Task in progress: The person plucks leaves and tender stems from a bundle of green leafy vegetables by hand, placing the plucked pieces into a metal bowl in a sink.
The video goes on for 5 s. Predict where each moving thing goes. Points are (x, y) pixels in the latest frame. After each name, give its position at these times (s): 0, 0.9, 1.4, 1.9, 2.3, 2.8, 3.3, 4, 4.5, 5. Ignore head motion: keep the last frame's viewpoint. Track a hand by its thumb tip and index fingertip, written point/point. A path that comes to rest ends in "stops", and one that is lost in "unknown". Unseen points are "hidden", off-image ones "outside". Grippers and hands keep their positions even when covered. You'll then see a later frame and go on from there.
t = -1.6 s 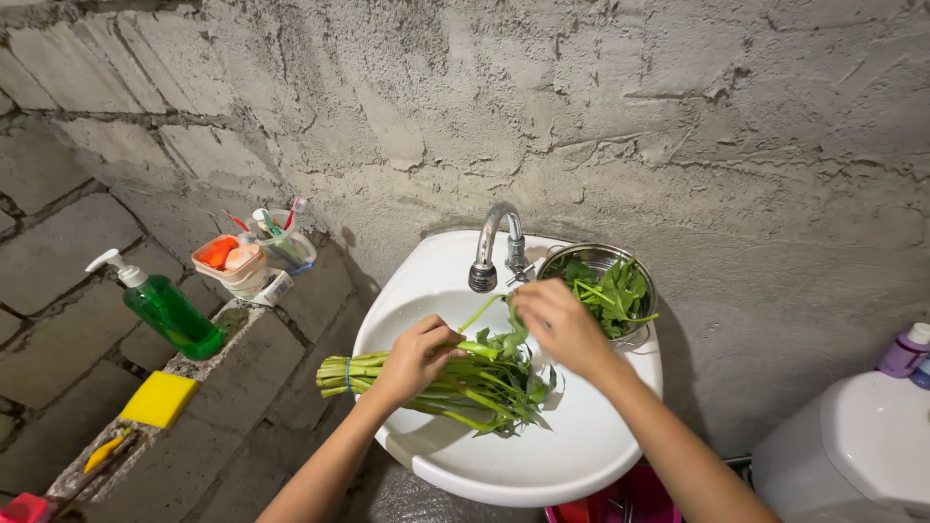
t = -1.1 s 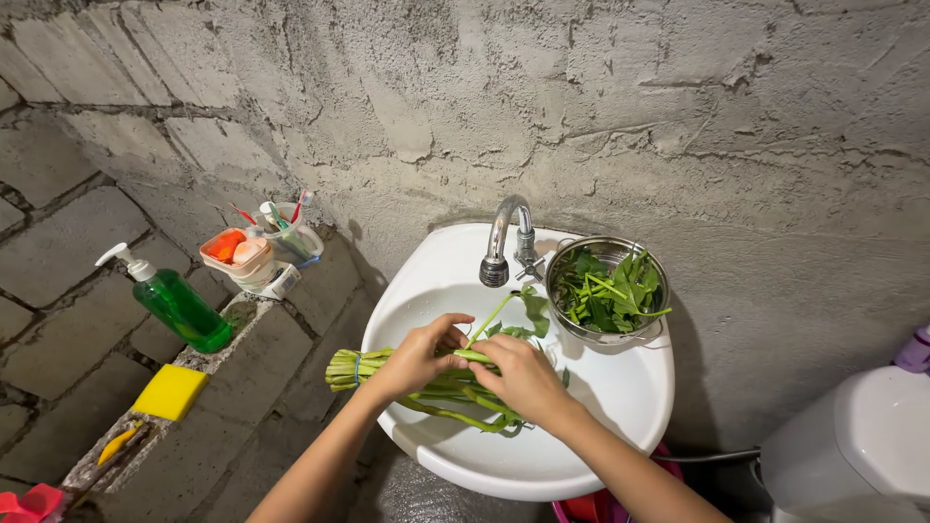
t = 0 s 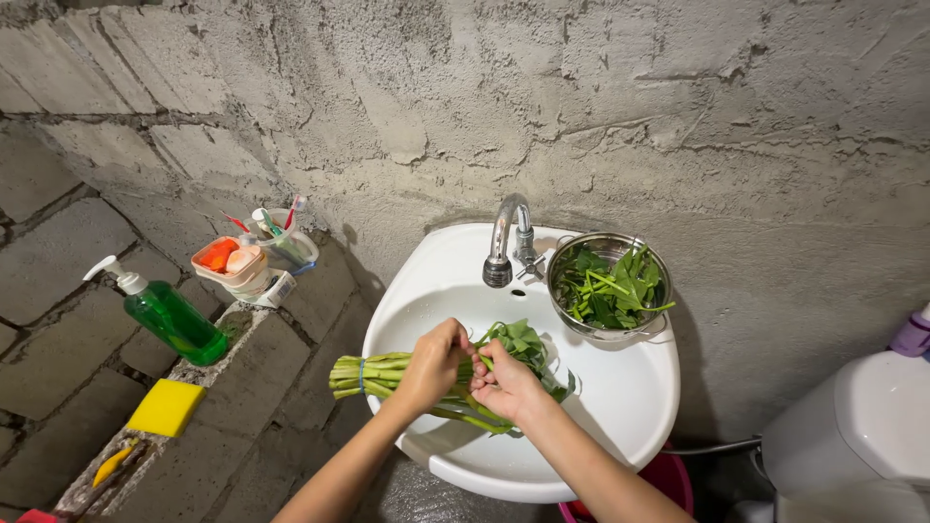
bundle of leafy green vegetables: (448, 385) (453, 383) (466, 380) (465, 388) (471, 387) (470, 389) (493, 390) (506, 396) (502, 395) (493, 387)
left hand: (461, 348)/(461, 343) (480, 334)/(474, 336) (507, 325)/(501, 322) (525, 324)/(520, 322) (511, 349)/(502, 347) (492, 377)/(507, 349) (538, 353)/(520, 351) (534, 337)/(525, 338) (541, 335)/(531, 338) (523, 320)/(528, 313)
right hand: (484, 347)/(487, 355) (492, 371)/(493, 367) (548, 305)/(540, 285) (530, 324)/(532, 318) (580, 254)/(574, 252) (557, 349)/(544, 337) (586, 354)/(581, 320) (576, 340)/(580, 329) (555, 331)/(560, 327) (602, 261)/(600, 242)

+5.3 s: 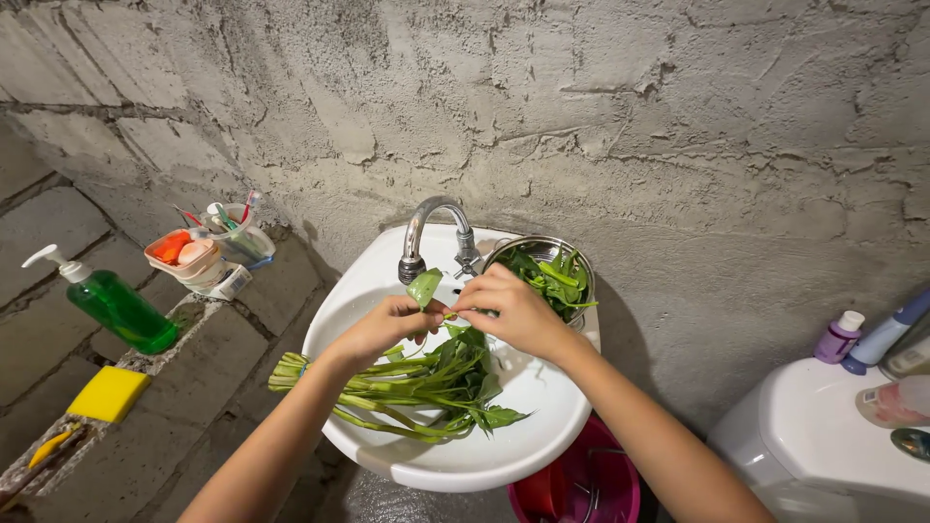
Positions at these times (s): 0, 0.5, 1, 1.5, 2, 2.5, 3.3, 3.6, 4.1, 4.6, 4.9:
left hand: (435, 322)/(447, 318) (439, 334)/(449, 322) (427, 322)/(429, 314) (434, 317)/(430, 310) (430, 329)/(429, 324) (417, 335)/(415, 333) (417, 333)/(416, 328) (421, 341)/(423, 335) (419, 356)/(420, 349) (412, 378)/(414, 367) (407, 379)/(408, 369)
right hand: (465, 319)/(458, 312) (514, 265)/(510, 261) (447, 325)/(448, 309) (436, 323)/(437, 327) (516, 253)/(523, 244) (430, 337)/(428, 328) (508, 264)/(511, 251) (459, 321)/(450, 307) (437, 358)/(442, 353) (507, 268)/(505, 255) (476, 368)/(465, 356)

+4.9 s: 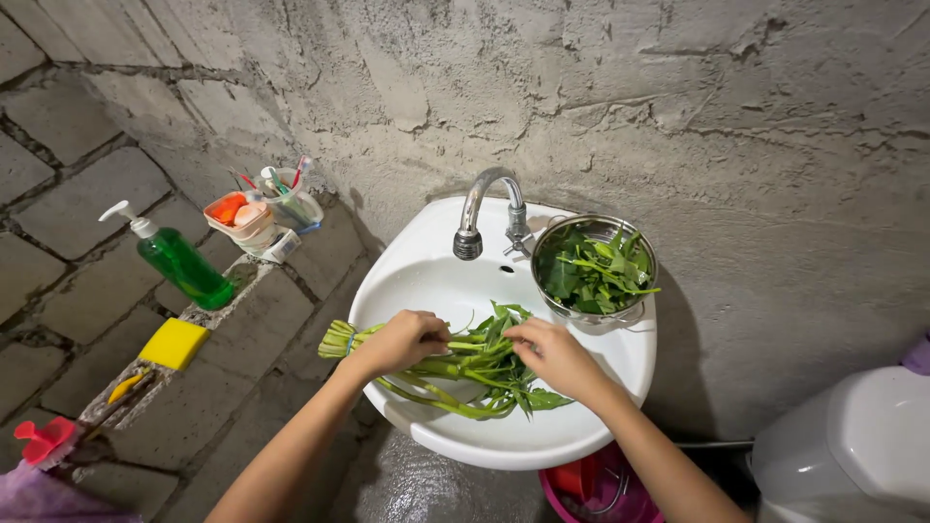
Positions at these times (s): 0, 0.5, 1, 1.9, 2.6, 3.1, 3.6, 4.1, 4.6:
bundle of leafy green vegetables: (442, 362) (439, 360) (439, 356) (446, 354) (442, 358) (434, 353) (430, 351) (431, 355) (420, 355)
metal bowl: (594, 267) (594, 267) (594, 267) (594, 267) (594, 267) (594, 267) (594, 267) (594, 267) (548, 339)
left hand: (444, 352)/(445, 342) (441, 384)/(447, 364) (456, 364)/(470, 351) (510, 337)/(506, 330) (487, 331)/(479, 317) (478, 321)/(474, 313) (476, 312)/(475, 308) (488, 320)/(483, 312) (488, 323)/(488, 314)
right hand: (516, 346)/(506, 333) (498, 393)/(502, 373) (488, 381)/(493, 372) (554, 326)/(547, 312) (495, 332)/(495, 323) (508, 312)/(506, 317) (535, 262)/(532, 251) (495, 328)/(499, 317) (544, 266)/(547, 264)

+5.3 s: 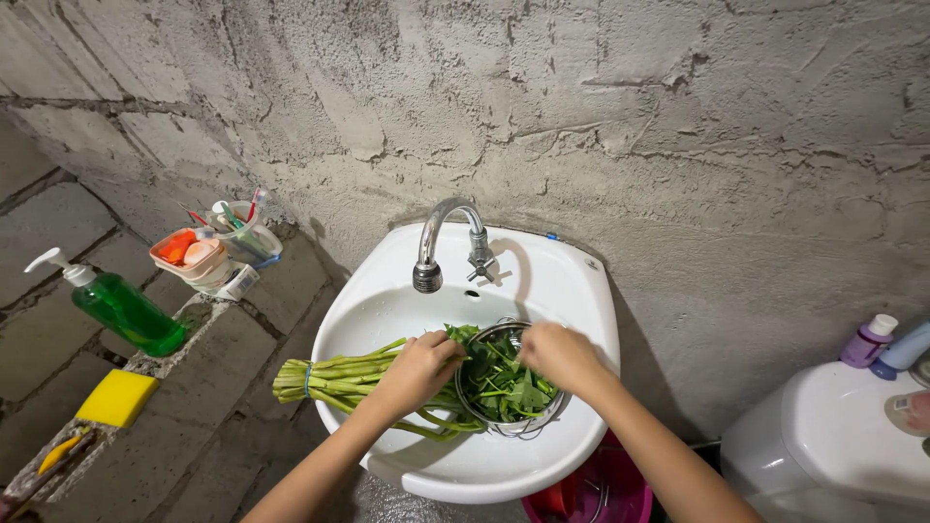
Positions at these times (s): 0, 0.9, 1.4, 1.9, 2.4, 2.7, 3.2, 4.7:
metal bowl: (511, 378) (553, 291) stops
left hand: (457, 367)/(458, 356) (431, 354)/(434, 328) (417, 348)/(420, 341) (423, 349)/(423, 344) (424, 351)/(425, 343) (412, 341)/(411, 335) (414, 337)/(414, 335) (415, 351)/(414, 339)
right hand: (533, 343)/(529, 345) (551, 352)/(538, 339) (547, 346)/(525, 303) (457, 349)/(455, 331) (446, 342)/(443, 346) (517, 267)/(514, 260) (424, 349)/(422, 331) (502, 283)/(496, 279)

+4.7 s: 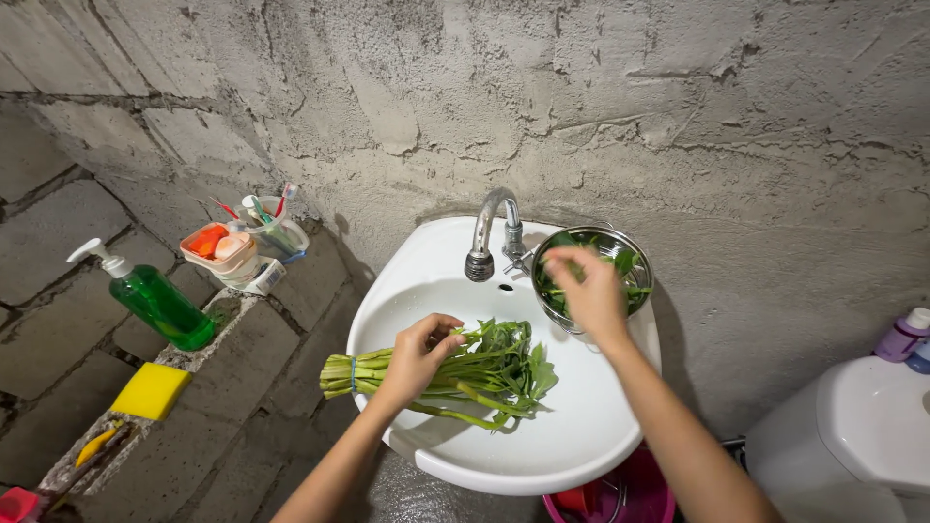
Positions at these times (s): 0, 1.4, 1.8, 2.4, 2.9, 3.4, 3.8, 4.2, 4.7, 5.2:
bundle of leafy green vegetables: (442, 378) (436, 376) (439, 381) (459, 388) (462, 387) (473, 388) (469, 387) (461, 383) stops
left hand: (461, 339)/(459, 328) (444, 371)/(435, 366) (467, 384)/(465, 367) (519, 378)/(517, 370) (540, 354)/(539, 357) (537, 360)/(534, 347) (527, 352)/(526, 341) (516, 343)/(515, 330) (496, 330)/(497, 318) (493, 319)/(495, 320)
right hand: (550, 271)/(543, 267) (504, 347)/(495, 339) (517, 372)/(508, 355) (554, 364)/(548, 351) (578, 338)/(575, 314) (561, 342)/(556, 324) (552, 330)/(550, 319) (565, 274)/(559, 255) (512, 273)/(515, 267) (514, 261)/(515, 263)

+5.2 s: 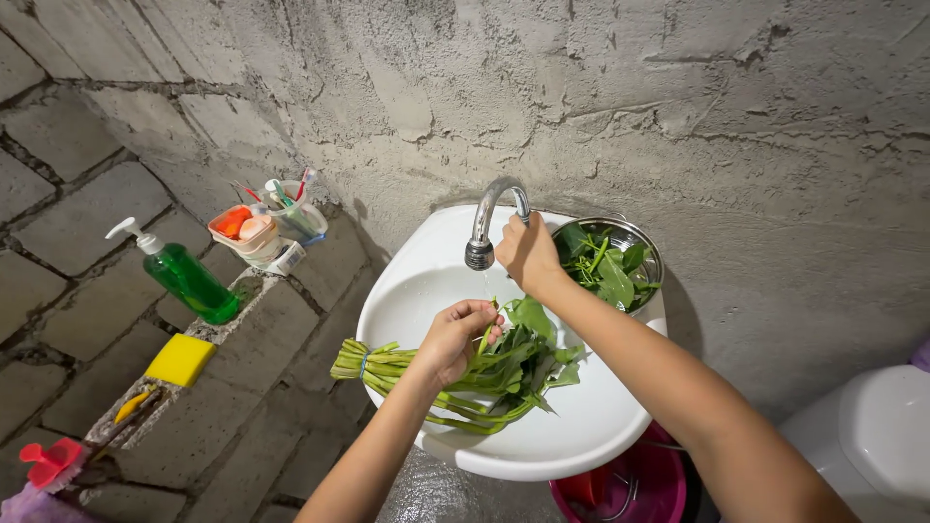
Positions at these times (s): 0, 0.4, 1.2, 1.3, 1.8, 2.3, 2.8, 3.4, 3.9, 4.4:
left hand: (491, 311)/(493, 312) (485, 307)/(489, 300) (481, 307)/(481, 300) (481, 306)/(482, 300) (484, 297)/(485, 297) (503, 335)/(498, 309) (489, 335)/(481, 339) (483, 326)/(485, 324) (480, 316)/(471, 318) (482, 338)/(482, 314)
right hand: (518, 254)/(518, 256) (478, 290)/(476, 288) (508, 241)/(506, 237) (501, 252)/(496, 246) (495, 317)/(498, 316) (559, 254)/(562, 238) (519, 259)/(518, 250) (500, 265)/(493, 251) (484, 321)/(491, 315) (547, 257)/(549, 238)

